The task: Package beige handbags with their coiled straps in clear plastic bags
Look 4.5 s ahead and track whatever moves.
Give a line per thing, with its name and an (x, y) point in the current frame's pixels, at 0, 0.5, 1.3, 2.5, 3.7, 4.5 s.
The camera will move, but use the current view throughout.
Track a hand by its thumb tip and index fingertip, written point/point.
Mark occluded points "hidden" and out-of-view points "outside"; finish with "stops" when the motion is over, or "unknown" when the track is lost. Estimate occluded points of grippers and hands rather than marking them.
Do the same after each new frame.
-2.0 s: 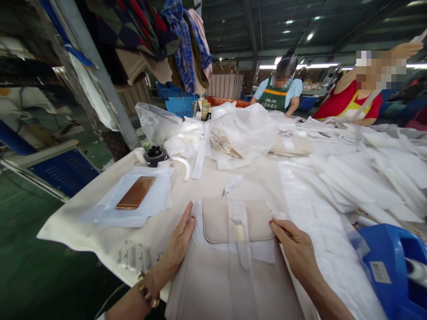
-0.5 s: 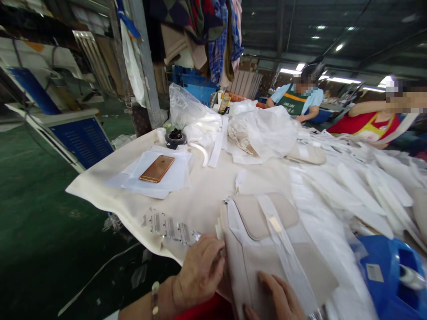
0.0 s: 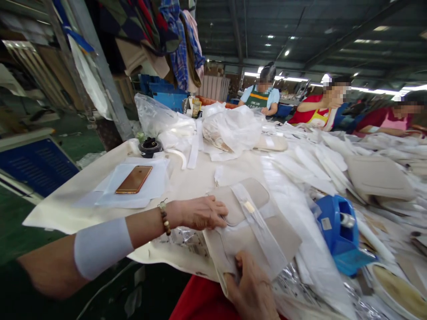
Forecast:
beige handbag with coiled straps: (250, 233) (254, 229) (271, 225) (277, 212) (258, 199) (265, 196)
left hand: (215, 226)/(219, 230) (212, 235)/(222, 225) (257, 224)/(259, 218) (250, 225)/(256, 211) (253, 203)/(256, 208) (280, 199)/(276, 205)
right hand: (234, 270)/(235, 264) (245, 269)/(244, 268) (284, 241)/(282, 233) (294, 232)/(288, 238) (296, 230)/(291, 233) (295, 221)/(306, 214)

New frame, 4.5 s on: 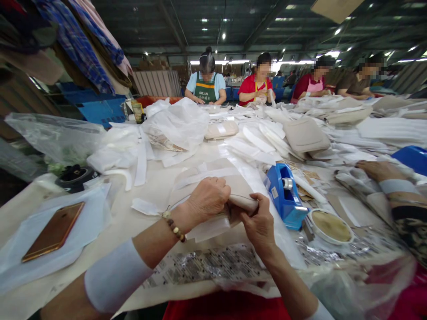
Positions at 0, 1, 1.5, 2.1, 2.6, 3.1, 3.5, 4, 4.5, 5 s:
beige handbag with coiled straps: (210, 194) (208, 184) (206, 195) (209, 207) (209, 216) (209, 214) (207, 215) (203, 209) (203, 211) (207, 214)
left hand: (222, 192)/(221, 198) (214, 188)/(216, 196) (230, 210)/(231, 214) (231, 235)/(230, 231) (233, 247)/(231, 235) (221, 255)/(223, 231) (218, 255)/(216, 226) (211, 239)/(214, 228) (212, 239)/(215, 231) (215, 249)/(210, 229)
right hand: (241, 208)/(250, 196) (228, 194)/(227, 192) (233, 211)/(230, 213) (234, 234)/(230, 239) (235, 204)/(229, 197) (234, 202)/(234, 210) (234, 204)/(232, 211) (191, 171)/(191, 176) (197, 177)/(200, 180) (202, 179)/(202, 183)

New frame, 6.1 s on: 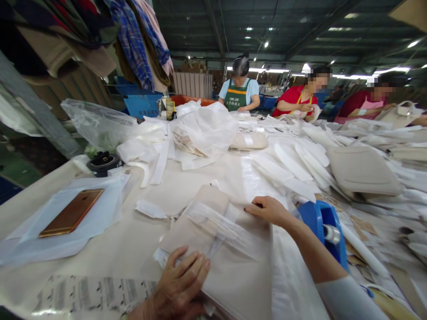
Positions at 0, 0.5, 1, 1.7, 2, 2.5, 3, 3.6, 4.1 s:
beige handbag with coiled straps: (220, 249) (215, 252) (204, 254) (204, 262) (199, 263) stops
left hand: (210, 303)/(211, 268) (183, 297)/(193, 263) (198, 294)/(196, 246) (196, 267)/(191, 239) (232, 241)/(228, 210) (217, 233)/(209, 200) (218, 293)/(220, 238) outside outside/(229, 319)
right hand: (246, 208)/(252, 216) (245, 214)/(249, 224) (243, 225)/(248, 232) (239, 240)/(249, 255) (239, 248)/(243, 257) (240, 243)/(245, 255) (239, 246)/(248, 260) stops

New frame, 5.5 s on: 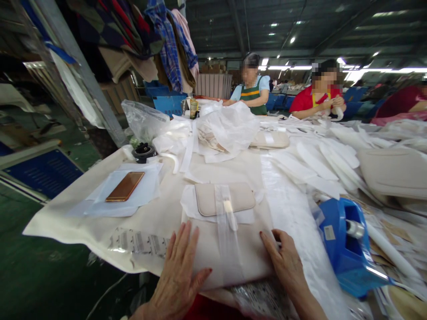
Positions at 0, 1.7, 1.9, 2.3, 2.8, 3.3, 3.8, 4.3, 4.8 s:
beige handbag with coiled straps: (225, 231) (219, 218) (213, 214) (214, 224) (211, 220) (208, 216) (206, 212) (201, 208) (221, 225)
white foam strip: hidden hidden hidden hidden (302, 213) (269, 231) (267, 234) (253, 237) (240, 240)
left hand: (206, 265)/(199, 233) (268, 234)/(265, 233) (253, 224)/(257, 216) (224, 211)/(217, 198) (218, 195)/(224, 190) unknown

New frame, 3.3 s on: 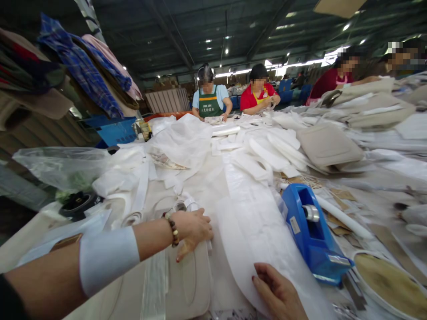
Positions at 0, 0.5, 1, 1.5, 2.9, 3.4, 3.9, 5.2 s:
beige handbag with coiled straps: (156, 276) (149, 275) (141, 274) (167, 290) (160, 289) (156, 289) (156, 282) (164, 279)
white foam strip: (239, 253) (238, 257) (225, 267) (213, 278) (214, 305) (206, 297) (199, 290) hidden
right hand: (253, 275)/(249, 273) (256, 281)/(249, 283) unknown

